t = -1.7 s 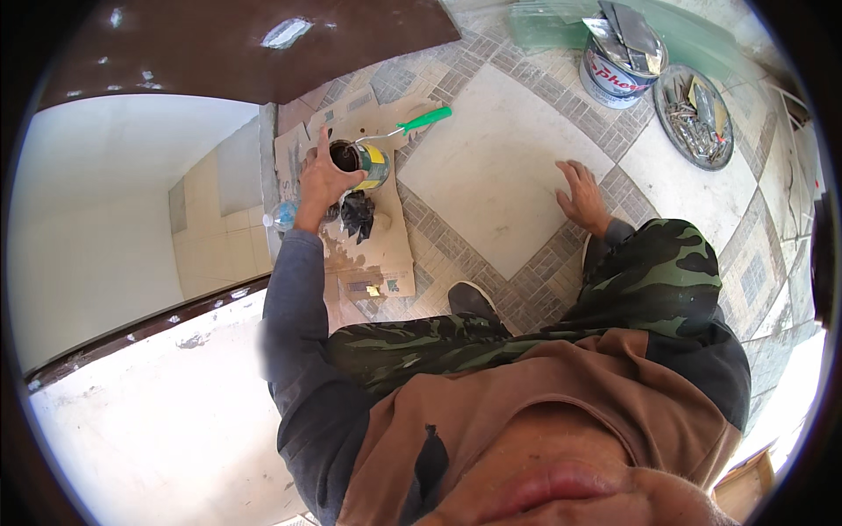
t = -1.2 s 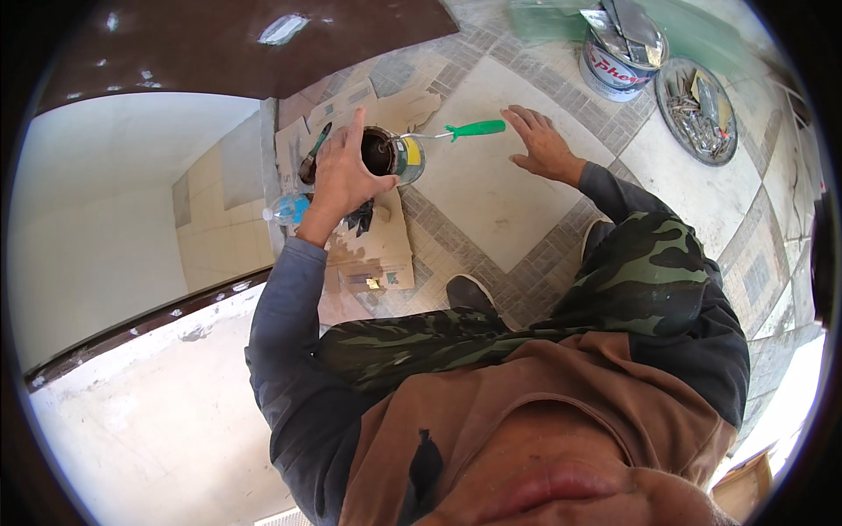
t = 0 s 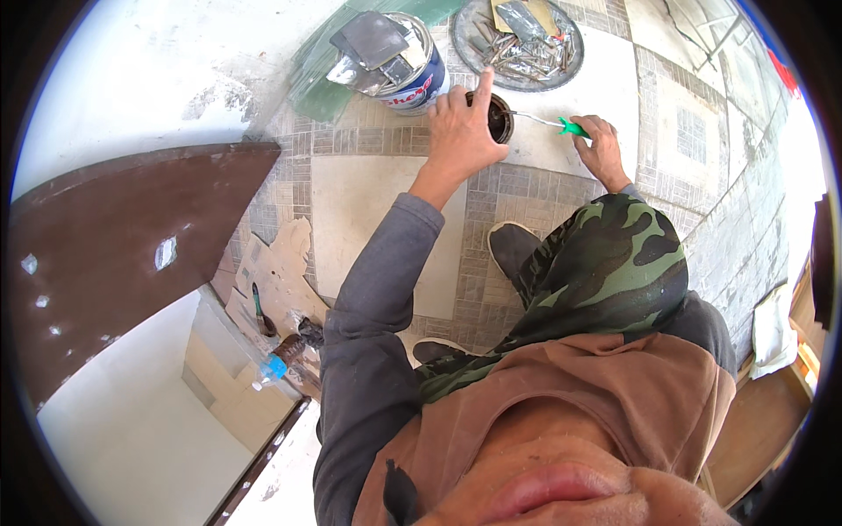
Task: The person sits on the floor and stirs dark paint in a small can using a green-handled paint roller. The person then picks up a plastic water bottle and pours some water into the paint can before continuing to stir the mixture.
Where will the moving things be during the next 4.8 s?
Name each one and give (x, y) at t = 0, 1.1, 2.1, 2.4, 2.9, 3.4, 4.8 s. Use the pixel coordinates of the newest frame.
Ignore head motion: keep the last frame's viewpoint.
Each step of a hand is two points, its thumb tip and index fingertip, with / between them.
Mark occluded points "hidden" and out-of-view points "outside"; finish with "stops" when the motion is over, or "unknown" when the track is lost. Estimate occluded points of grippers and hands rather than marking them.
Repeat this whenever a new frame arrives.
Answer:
small yellow can of dark paint: (492, 120) (511, 117) (499, 126) (478, 141) stops
green-handled paint roller: (564, 126) (581, 112) (562, 123) (558, 132) stops
plastic bottle with blue label: (279, 362) (279, 362) (279, 362) (279, 362) (279, 362) (278, 359) (242, 389)
left hand: (500, 145)/(485, 71) (525, 133)/(508, 69) (518, 149)/(498, 84) (442, 185)/(412, 142) (263, 376)/(251, 376) (261, 370)/(252, 370) (217, 396)/(210, 391)
right hand: (578, 137)/(573, 119) (585, 115)/(582, 101) (572, 124)/(568, 108) (576, 129)/(568, 100) (534, 216)/(531, 192) (515, 227)/(505, 209) (532, 182)/(525, 175)

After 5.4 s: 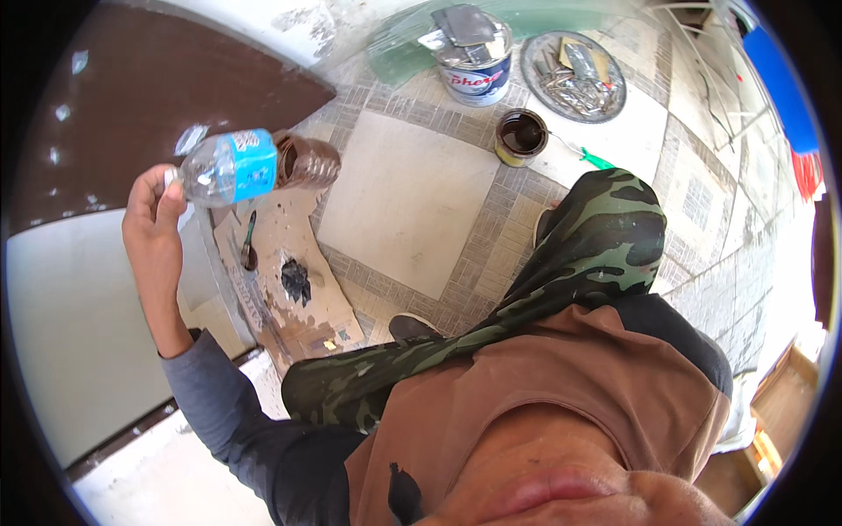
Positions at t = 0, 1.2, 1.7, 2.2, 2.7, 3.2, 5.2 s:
plastic bottle with blue label: (257, 164) (229, 245) (240, 256) (248, 244) (282, 175) (397, 46) outside
yellowish sandpaper sheet: (583, 58) (583, 58) (583, 58) (583, 58) (583, 58) (583, 58) (674, 53)
left hand: (175, 180)/(176, 171) (200, 233)/(194, 234) (217, 254)/(212, 250) (205, 256)/(202, 253) (205, 190)/(202, 186) (247, 58)/(245, 49) outside
right hand: (557, 217)/(553, 208) (560, 202)/(554, 196) (560, 202)/(554, 195) (558, 223)/(554, 215) (553, 232)/(550, 224) (532, 246)/(529, 239) (697, 62)/(692, 61)

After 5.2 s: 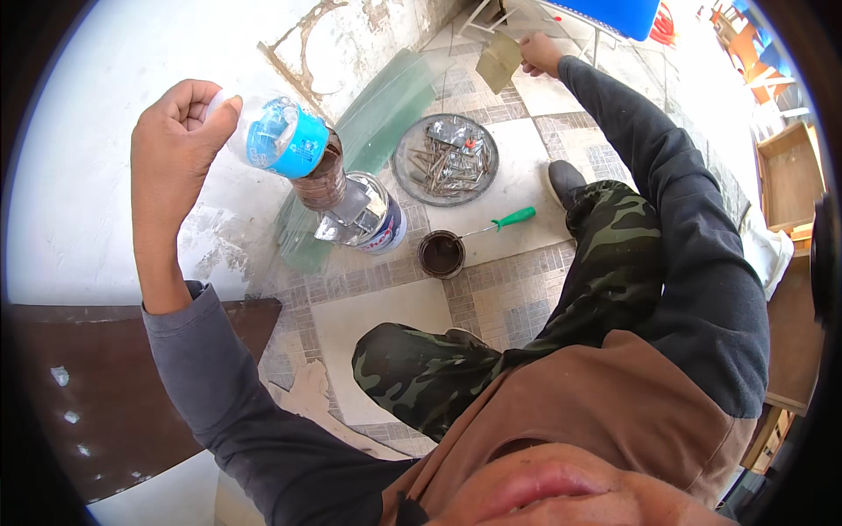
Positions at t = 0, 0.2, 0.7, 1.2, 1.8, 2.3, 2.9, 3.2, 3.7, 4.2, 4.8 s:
plastic bottle with blue label: (297, 145) (346, 40) outside outside (443, 13) (431, 22) (434, 19) (445, 4) (431, 25) (419, 39) (425, 37)
yellowish sandpaper sheet: (499, 62) (487, 29) (454, 40) (443, 61) (432, 62) (434, 59) (437, 58) (435, 58) (437, 61) (436, 61) (439, 52)
left hand: (234, 100)/(224, 105) (283, 21)/(273, 28) outside outside (428, 3)/(420, 0) (416, 12)/(409, 7) (420, 15)/(403, 1) (412, 15)/(398, 2) (380, 66)/(341, 66) (396, 70)/(359, 64) (188, 419)/(193, 419)
right hand: (519, 52)/(516, 55) (505, 30)/(501, 34) (469, 44)/(468, 44) (462, 65)/(458, 62) (450, 61)/(449, 57) (457, 65)/(452, 61) (457, 67)/(451, 64) (450, 67)/(444, 66) (445, 71)/(437, 68) (445, 71)/(436, 68) (481, 54)/(479, 59)

